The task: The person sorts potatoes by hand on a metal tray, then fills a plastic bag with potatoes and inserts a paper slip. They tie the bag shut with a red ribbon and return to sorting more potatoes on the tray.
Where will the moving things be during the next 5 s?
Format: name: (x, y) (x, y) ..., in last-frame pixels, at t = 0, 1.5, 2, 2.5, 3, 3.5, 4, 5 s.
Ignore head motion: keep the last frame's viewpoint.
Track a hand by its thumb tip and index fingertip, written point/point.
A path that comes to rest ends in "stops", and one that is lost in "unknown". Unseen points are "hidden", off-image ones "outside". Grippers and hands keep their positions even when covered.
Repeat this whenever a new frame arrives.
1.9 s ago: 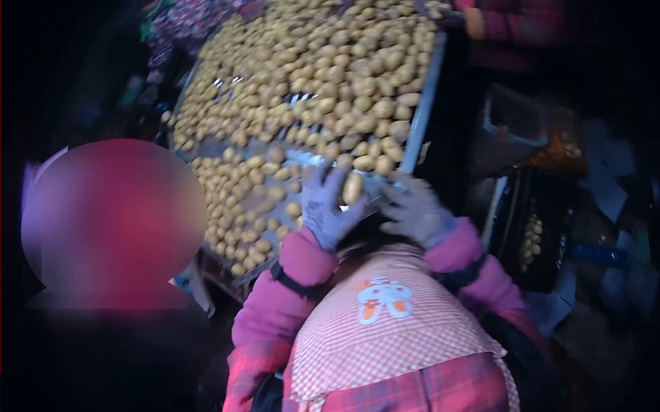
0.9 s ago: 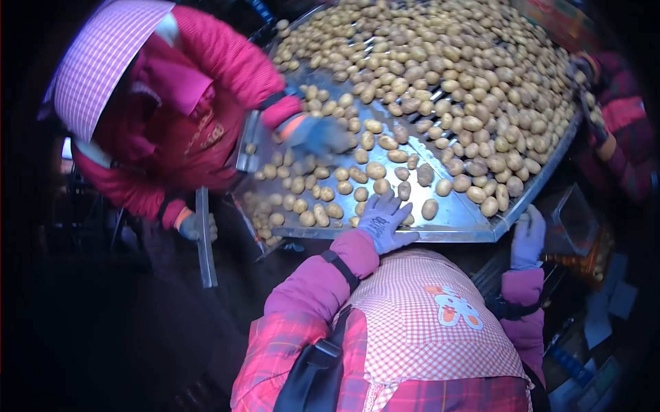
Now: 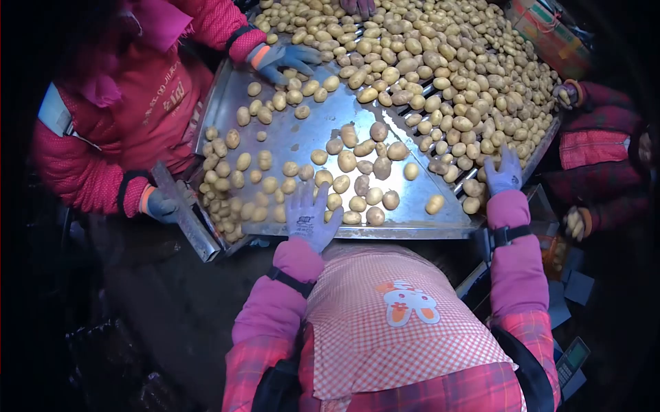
oval yellow potato: (435, 204) (462, 220) (475, 254) (486, 255) (522, 294) hidden hidden hidden
small yellow potato: hidden hidden hidden (485, 202) (531, 283) hidden hidden hidden
left hand: (337, 208)/(325, 184) (398, 184)/(392, 162) (458, 199)/(449, 170) (476, 202)/(481, 184) (452, 235)/(455, 218) (395, 199)/(392, 176) (333, 222)/(318, 198) (269, 321)/(269, 320)
right hand: (485, 156)/(501, 141) (454, 225)/(456, 200) (495, 237)/(480, 225) (505, 233)/(491, 220) (534, 284)/(534, 277) (533, 267)/(530, 261) (419, 209)/(435, 182) (397, 192)/(405, 177)

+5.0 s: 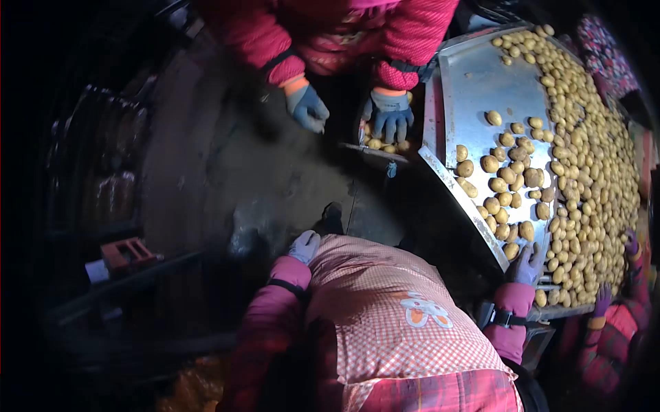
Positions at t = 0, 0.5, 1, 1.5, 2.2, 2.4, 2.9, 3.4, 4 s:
clear plastic bag of potatoes with red drawstring: (385, 132) (385, 132) (385, 132) (385, 132) (385, 132) (385, 132) (385, 132) (385, 132) (370, 152)
left hand: (317, 236)/(314, 233) (264, 189)/(263, 188) (242, 191)/(242, 191) (244, 196)/(245, 196) (236, 166)/(239, 166) (242, 142)/(246, 141) (315, 106)/(319, 108) (313, 136)/(314, 134) (353, 142)/(353, 137)
right hand: (529, 247)/(536, 242) (417, 200)/(422, 196) (375, 172)/(389, 172) (393, 184)/(398, 185) (359, 151)/(375, 147) (380, 143)/(402, 138) (403, 149)/(406, 152) (401, 169)/(405, 171) (409, 186)/(414, 187)

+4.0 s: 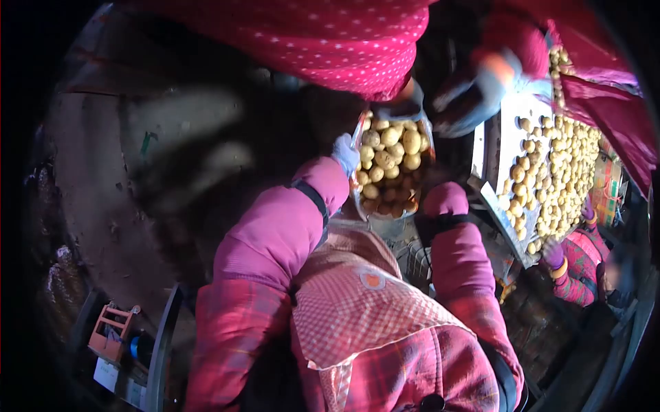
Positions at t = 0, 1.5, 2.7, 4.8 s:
clear plastic bag of potatoes with red drawstring: (390, 163) (398, 154) (376, 100) (130, 176)
left hand: (360, 148)/(355, 139) (379, 156)/(366, 155) (340, 96)/(347, 98) (134, 173)/(144, 173)
right hand: (433, 190)/(436, 188) (439, 164)/(430, 165) (423, 91)/(415, 96) (194, 113)/(196, 128)

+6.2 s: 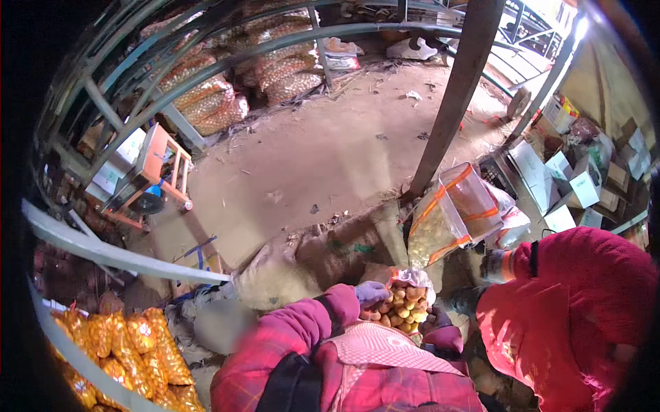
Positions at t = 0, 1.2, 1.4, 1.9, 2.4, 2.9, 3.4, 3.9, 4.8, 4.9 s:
clear plastic bag of potatoes with red drawstring: (400, 303) (401, 296) (406, 289) (397, 285) (399, 280) (402, 278) (375, 217) (355, 172) (357, 175) (361, 166)
left hand: (392, 294)/(388, 300) (351, 272)/(348, 268) (375, 248)/(377, 246) (390, 265)/(393, 261) (401, 269)/(408, 269) (394, 262)/(391, 279) (361, 211)/(367, 216) (342, 186)/(341, 185) (356, 198)/(360, 198) (351, 181)/(358, 181)
right hand: (440, 296)/(434, 300) (434, 333)/(438, 336) (443, 309)/(446, 307) (404, 309)/(405, 286) (406, 292)/(408, 277) (432, 291)/(428, 286) (404, 232)/(396, 236) (381, 185)/(376, 188) (379, 170)/(377, 173) (382, 163)/(377, 164)

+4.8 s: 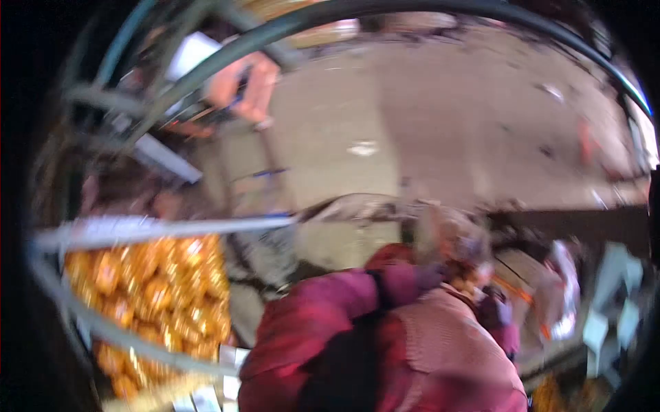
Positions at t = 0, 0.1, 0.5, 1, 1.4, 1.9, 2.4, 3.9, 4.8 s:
clear plastic bag of potatoes with red drawstring: (460, 260) (461, 266) (477, 259) (452, 239) (465, 221) (504, 202) (511, 210) (512, 198) (511, 198)
left hand: (445, 278)/(450, 277) (449, 277)/(457, 273) (495, 266)/(498, 264) (429, 241)/(431, 250) (440, 245)/(445, 242) (502, 204)/(498, 211) (502, 215)/(499, 228) (504, 178)/(503, 183) (501, 176)/(498, 179)
right hand: (482, 293)/(479, 288) (490, 292)/(486, 285) (491, 285)/(489, 276) (476, 258)/(471, 252) (497, 232)/(491, 232) (529, 177)/(526, 183) (538, 176)/(535, 184) (550, 244)/(552, 242) (542, 274)/(538, 272)

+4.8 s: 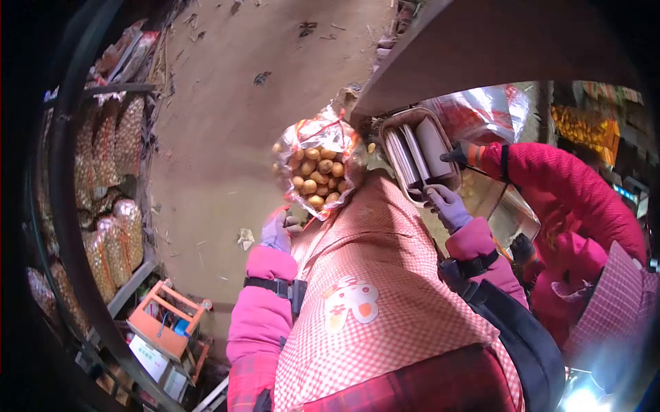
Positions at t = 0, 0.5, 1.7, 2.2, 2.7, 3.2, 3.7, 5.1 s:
pink paper slip: hidden hidden hidden hidden (404, 145) (403, 169) (429, 183) (346, 218)
left hand: (280, 210)/(284, 205) (277, 216)/(285, 214) (286, 206)/(293, 205) (285, 207)/(293, 206) (297, 218)/(301, 215) (288, 211)/(295, 209) (284, 217)/(287, 212) (312, 216)/(327, 214)
right hand: (428, 190)/(422, 189) (385, 199)/(384, 199) (389, 157)/(390, 158) (405, 166)/(406, 166) (394, 172)/(403, 160) (408, 161)/(410, 163) (440, 166)/(449, 174) (347, 217)/(336, 193)

